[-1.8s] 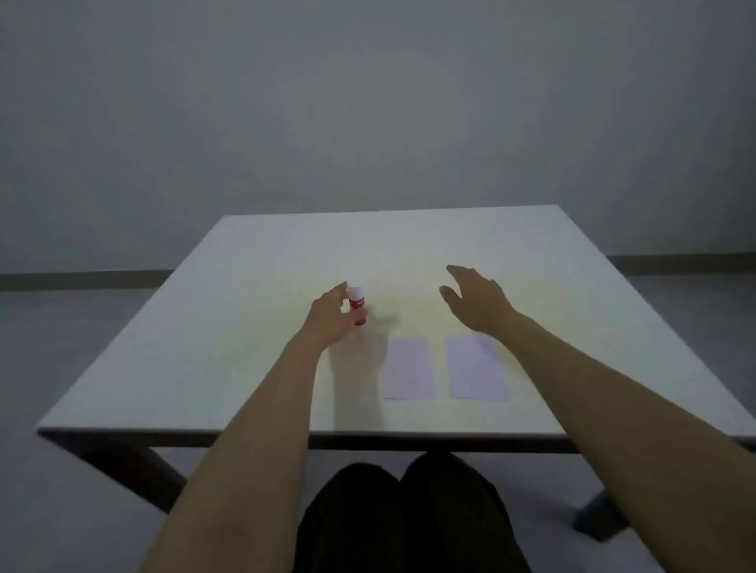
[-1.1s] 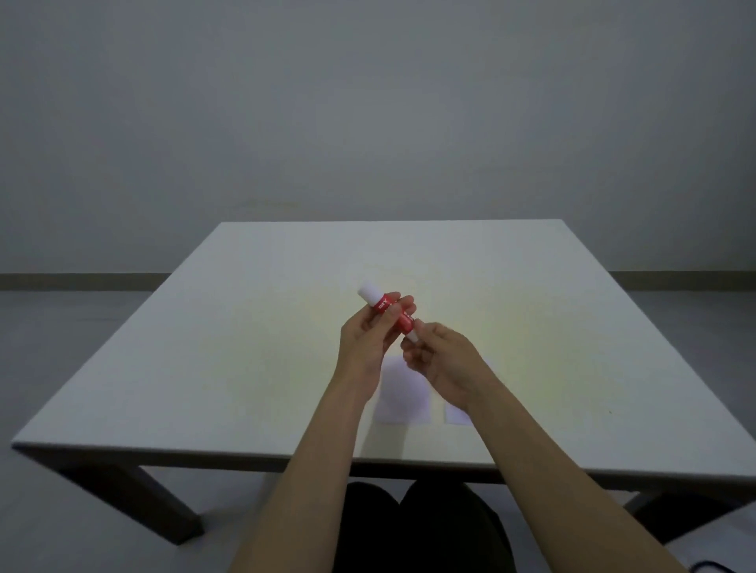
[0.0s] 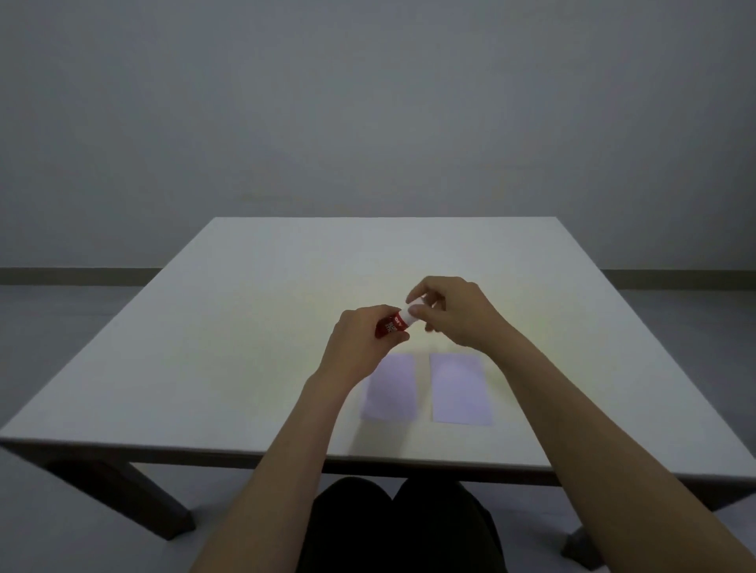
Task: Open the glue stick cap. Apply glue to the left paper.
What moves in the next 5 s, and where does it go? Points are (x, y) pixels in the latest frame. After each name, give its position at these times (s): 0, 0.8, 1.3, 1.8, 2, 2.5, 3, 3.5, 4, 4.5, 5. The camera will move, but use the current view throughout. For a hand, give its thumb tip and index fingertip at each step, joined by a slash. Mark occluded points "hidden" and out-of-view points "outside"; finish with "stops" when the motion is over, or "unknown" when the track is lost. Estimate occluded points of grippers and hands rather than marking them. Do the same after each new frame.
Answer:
red glue stick: (393, 323) (387, 300) (386, 289) (391, 298) (393, 301) (385, 308) (393, 310) (410, 342) (388, 374) (391, 370) (424, 357)
small white glue cap: (417, 308) (491, 322) stops
left hand: (405, 331)/(403, 318) (390, 286)/(384, 281) (385, 276)/(381, 271) (389, 285)/(387, 277) (389, 290)/(389, 280) (382, 299)/(381, 290) (393, 307)/(394, 293) (375, 402)/(377, 349) (374, 406)/(379, 349) stops
right hand: (412, 305)/(413, 308) (397, 324)/(399, 311) (408, 296)/(398, 302) (418, 301)/(405, 328) (421, 296)/(404, 322) (404, 313)/(401, 321) (414, 309)/(391, 329) (416, 341)/(414, 332) (392, 374)/(387, 368) (393, 373)/(389, 361) (427, 356)/(425, 347)

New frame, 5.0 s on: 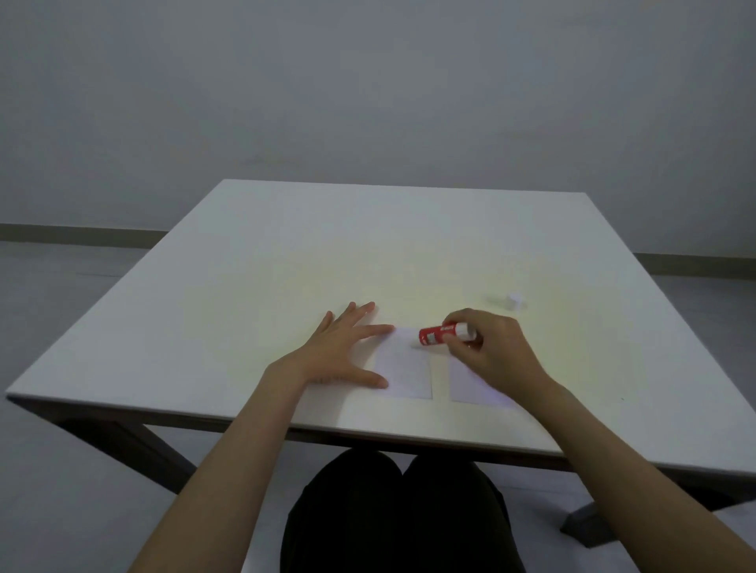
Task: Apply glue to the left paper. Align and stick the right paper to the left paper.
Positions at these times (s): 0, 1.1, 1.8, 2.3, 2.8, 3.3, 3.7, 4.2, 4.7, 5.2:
red glue stick: (443, 334) (470, 330) (359, 278) (340, 276) stops
white paper slip with printed logo: (406, 363) (406, 363) (406, 363) (406, 363) (401, 362) (396, 364) (416, 309) (467, 294) (481, 348) (483, 361)
left hand: (386, 384)/(391, 325) (389, 382)/(390, 317) (362, 264)/(366, 276) (342, 265)/(341, 285) (343, 278)/(343, 284) (335, 308)/(311, 290) (390, 335)/(399, 345) (438, 308)/(441, 314) (453, 351)/(454, 357) (455, 364)/(454, 369)
right hand: (446, 334)/(444, 324) (483, 332)/(476, 323) (391, 335)/(404, 309) (368, 410)/(387, 405) (395, 427)/(387, 420) (381, 434)/(378, 415) (459, 307)/(451, 312) (504, 322)/(501, 335) (507, 363)/(511, 374) (508, 375)/(513, 387)

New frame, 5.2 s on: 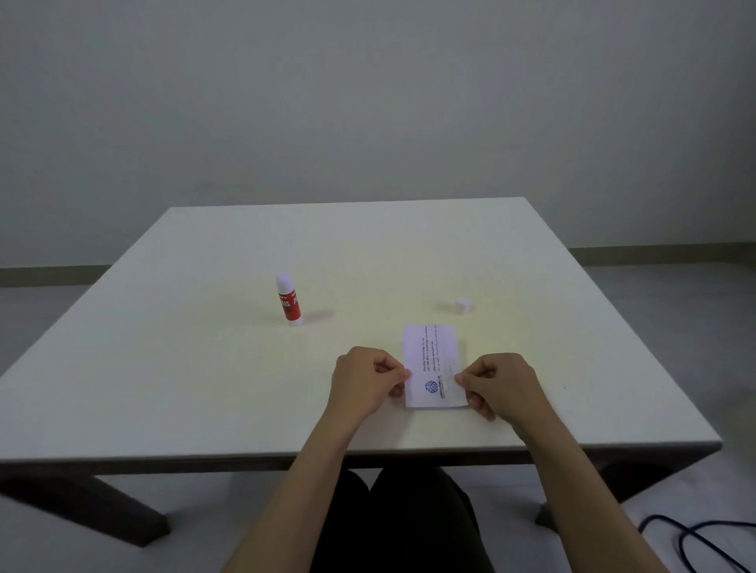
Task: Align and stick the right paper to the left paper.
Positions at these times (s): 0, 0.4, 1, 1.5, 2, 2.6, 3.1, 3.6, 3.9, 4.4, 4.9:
white paper slip with printed logo: (433, 366) (432, 368) (431, 374) (435, 374) (429, 374) (429, 374) (427, 374) (397, 373) (385, 374) stops
left hand: (407, 373)/(406, 378) (406, 374)/(405, 378) (407, 374)/(390, 373) (422, 397)/(415, 337) (424, 401)/(413, 334) (424, 402)/(411, 332) (422, 401)/(410, 331) (394, 401)/(383, 331) (379, 401)/(372, 331) stops
right hand: (459, 377)/(463, 388) (457, 378)/(464, 390) (460, 381)/(476, 381) (454, 376)/(466, 375) (434, 364)/(430, 329) (426, 381)/(416, 339) (440, 387)/(438, 343) (410, 388)/(408, 342) (377, 409)/(368, 360) (386, 405)/(363, 364) (416, 421)/(394, 375)

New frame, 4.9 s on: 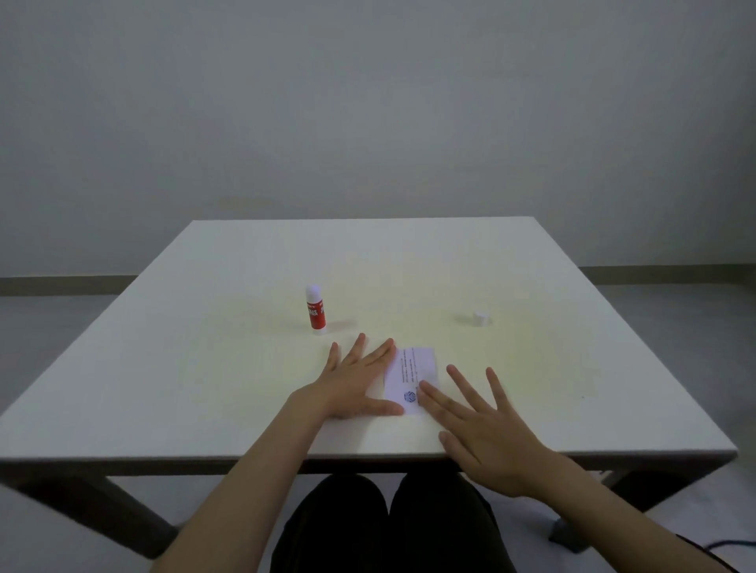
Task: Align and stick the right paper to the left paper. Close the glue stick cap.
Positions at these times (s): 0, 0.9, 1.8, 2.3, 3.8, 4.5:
red glue stick: (315, 310) (315, 310) (324, 308) (381, 299) (361, 312) (368, 322)
small white glue cap: (481, 318) (481, 318) (481, 318) (481, 318) hidden (397, 299)
left hand: (405, 409)/(393, 340) (404, 408)/(391, 341) (327, 301)/(335, 321) (379, 290)/(384, 274) (368, 297)/(369, 287) (381, 329)/(380, 308)
right hand: (442, 427)/(420, 382) (422, 390)/(404, 352) (425, 336)/(415, 320) (396, 304)/(378, 317) (422, 316)/(455, 278) (401, 308)/(396, 291)

